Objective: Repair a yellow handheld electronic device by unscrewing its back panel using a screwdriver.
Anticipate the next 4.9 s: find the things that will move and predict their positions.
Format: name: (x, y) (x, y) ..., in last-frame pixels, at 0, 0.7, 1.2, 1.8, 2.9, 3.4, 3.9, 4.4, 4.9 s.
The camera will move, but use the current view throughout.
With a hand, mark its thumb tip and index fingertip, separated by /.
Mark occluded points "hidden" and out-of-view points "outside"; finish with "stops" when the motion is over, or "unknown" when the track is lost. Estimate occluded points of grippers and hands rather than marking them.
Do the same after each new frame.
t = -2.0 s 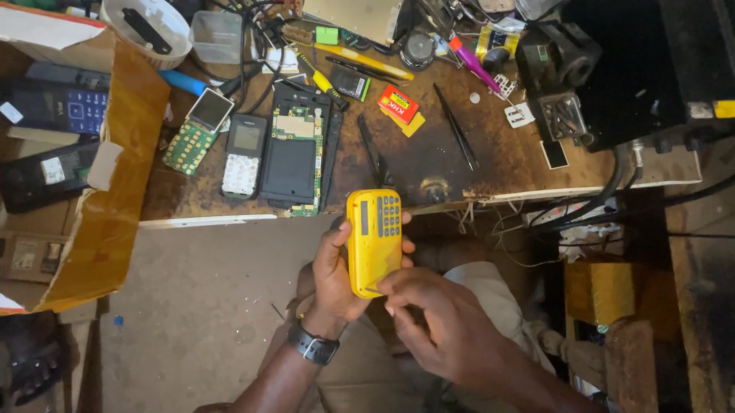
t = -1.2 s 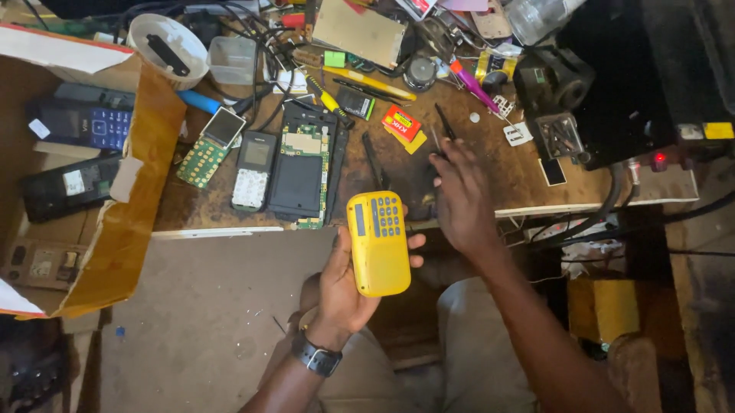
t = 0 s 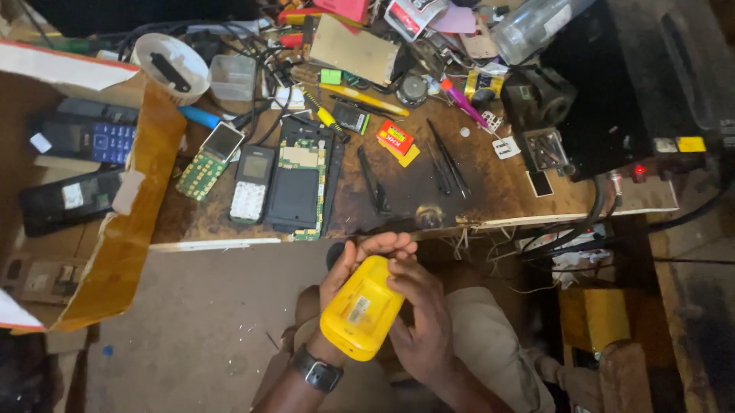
yellow handheld radio with keypad: (363, 307) (462, 249) (494, 270) (511, 268) (384, 303) (371, 287) stops
left hand: (350, 244)/(393, 240) (335, 241)/(388, 244) (344, 215)/(366, 264) (366, 155)/(387, 188) (363, 290)/(404, 282) (357, 274)/(389, 266) stops
right hand: (386, 304)/(391, 280) (440, 284)/(458, 245) (484, 299)/(487, 267) (504, 298)/(500, 265) (419, 315)/(406, 320) (395, 183)/(386, 176) (402, 185)/(400, 185) (398, 182)/(397, 181) (396, 189)/(395, 190)

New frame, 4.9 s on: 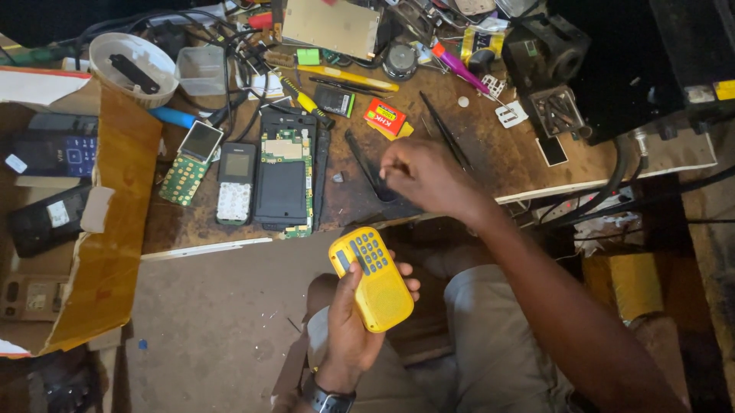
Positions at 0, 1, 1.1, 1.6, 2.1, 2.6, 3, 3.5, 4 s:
black cleaning brush: (369, 168) (363, 161) (363, 158) (351, 146) (352, 152) (352, 152) (347, 155) (350, 139) (349, 129)
left hand: (357, 267)/(388, 255) (357, 265)/(390, 256) (358, 267)/(390, 256) (359, 268)/(387, 257) (356, 267)/(388, 257) (336, 263)/(380, 247) (340, 265)/(380, 249) (345, 267)/(381, 251) (348, 268)/(382, 251)
right hand: (389, 173)/(389, 174) (379, 190)/(379, 166) (376, 186)/(375, 159) (373, 152)/(370, 142) (337, 90)/(325, 96) (396, 186)/(393, 175) (356, 187)/(362, 163) (360, 158)/(365, 142) (360, 151)/(369, 130)

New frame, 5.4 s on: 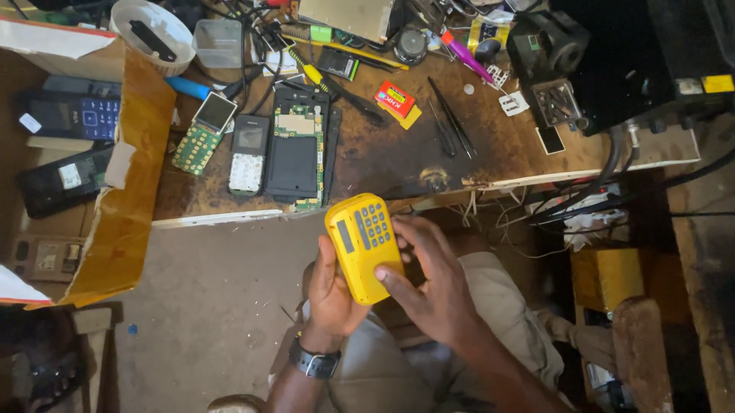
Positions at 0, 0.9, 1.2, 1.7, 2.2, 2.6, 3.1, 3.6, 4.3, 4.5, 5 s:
yellow handheld radio with keypad: (365, 248) (382, 248) (377, 245) (362, 251) (374, 268) (360, 260) (375, 267) (372, 269) (399, 258) (393, 260) (384, 252)
left hand: (320, 240)/(378, 219) (371, 252)/(370, 217) (377, 251)/(371, 218) (363, 249)/(350, 228) (354, 248)/(382, 234) (333, 237)/(363, 223) (353, 248)/(385, 235) (357, 259)/(389, 236) (408, 263)/(395, 234) (406, 261)/(387, 237) (410, 276)/(371, 218)
right hand: (382, 270)/(391, 224) (395, 264)/(377, 239) (404, 257)/(381, 236) (392, 262)/(383, 247) (444, 197)/(440, 181) (458, 138)/(458, 150) (455, 141)/(452, 149) (455, 142)/(454, 150) (407, 274)/(419, 257) (436, 298)/(411, 258) (427, 305)/(411, 247)

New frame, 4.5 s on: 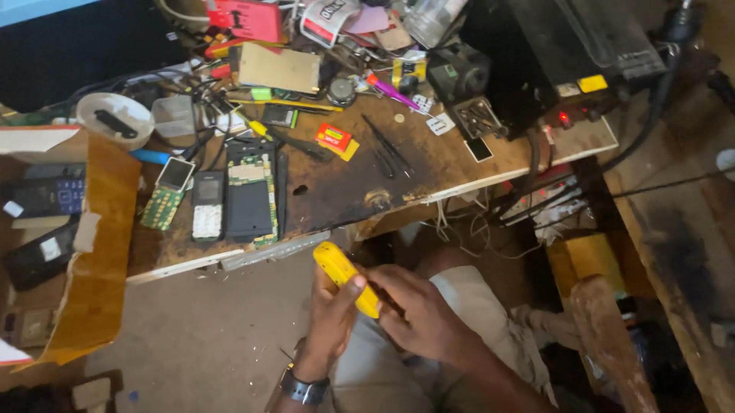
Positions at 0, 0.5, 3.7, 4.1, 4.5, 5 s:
left hand: (361, 278)/(345, 259) (367, 291)/(330, 244) (381, 283)/(336, 247) (384, 292)/(341, 252) (385, 288)/(342, 249) (385, 282)/(345, 250)

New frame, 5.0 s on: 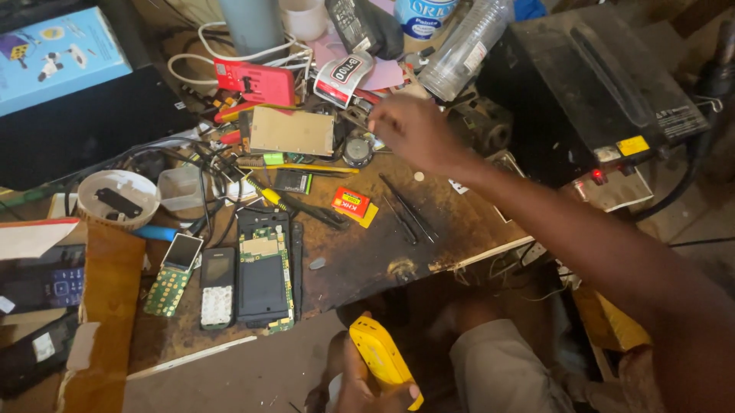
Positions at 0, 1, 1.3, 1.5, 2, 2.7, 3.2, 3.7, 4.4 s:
yellow handheld radio with keypad: (384, 360) (388, 362) (388, 362) (386, 363) (387, 360) (389, 364) (389, 365) (363, 365) (355, 358)
long metal pry tool: hidden (384, 111) (384, 119) (383, 119) (383, 117) (380, 119) (373, 117) (410, 152) outside
left hand: (417, 373)/(366, 322) (420, 379)/(372, 323) (420, 381)/(371, 323) (419, 376)/(369, 323) (418, 382)/(370, 322) (424, 377)/(372, 323) (422, 379)/(371, 328) (388, 381)/(355, 316) (379, 367)/(353, 324)
right hand: (376, 124)/(373, 129) (407, 120)/(407, 129) (403, 127)/(400, 132) (397, 124)/(389, 123) (390, 111)/(382, 117) (386, 133)/(389, 132) (372, 125)/(393, 126) (416, 144)/(412, 151) outside/(466, 412)

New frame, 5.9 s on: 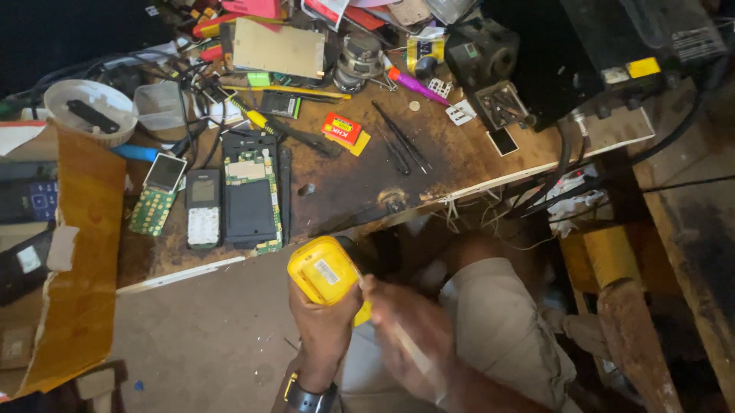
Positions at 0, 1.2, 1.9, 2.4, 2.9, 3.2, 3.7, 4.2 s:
yellow handheld radio with keypad: (330, 279) (331, 284) (340, 286) (338, 287) (345, 295) (348, 297) (336, 286) (319, 286)
long metal pry tool: (400, 335) (424, 269) (447, 281) (437, 322) (450, 252) (450, 255) (439, 301) (420, 351)
left hand: (361, 282)/(322, 260) (359, 287)/(325, 259) (364, 289)/(337, 260) (371, 290)/(335, 267) (380, 299)/(344, 271) (379, 303)/(347, 270) (328, 275)/(328, 252) (305, 282)/(311, 250)
right hand: (383, 317)/(368, 293) (408, 267)/(383, 269) (433, 278)/(404, 263) (411, 309)/(393, 286) (434, 252)/(397, 257) (442, 254)/(416, 256) (416, 299)/(398, 281) (397, 341)/(387, 325)

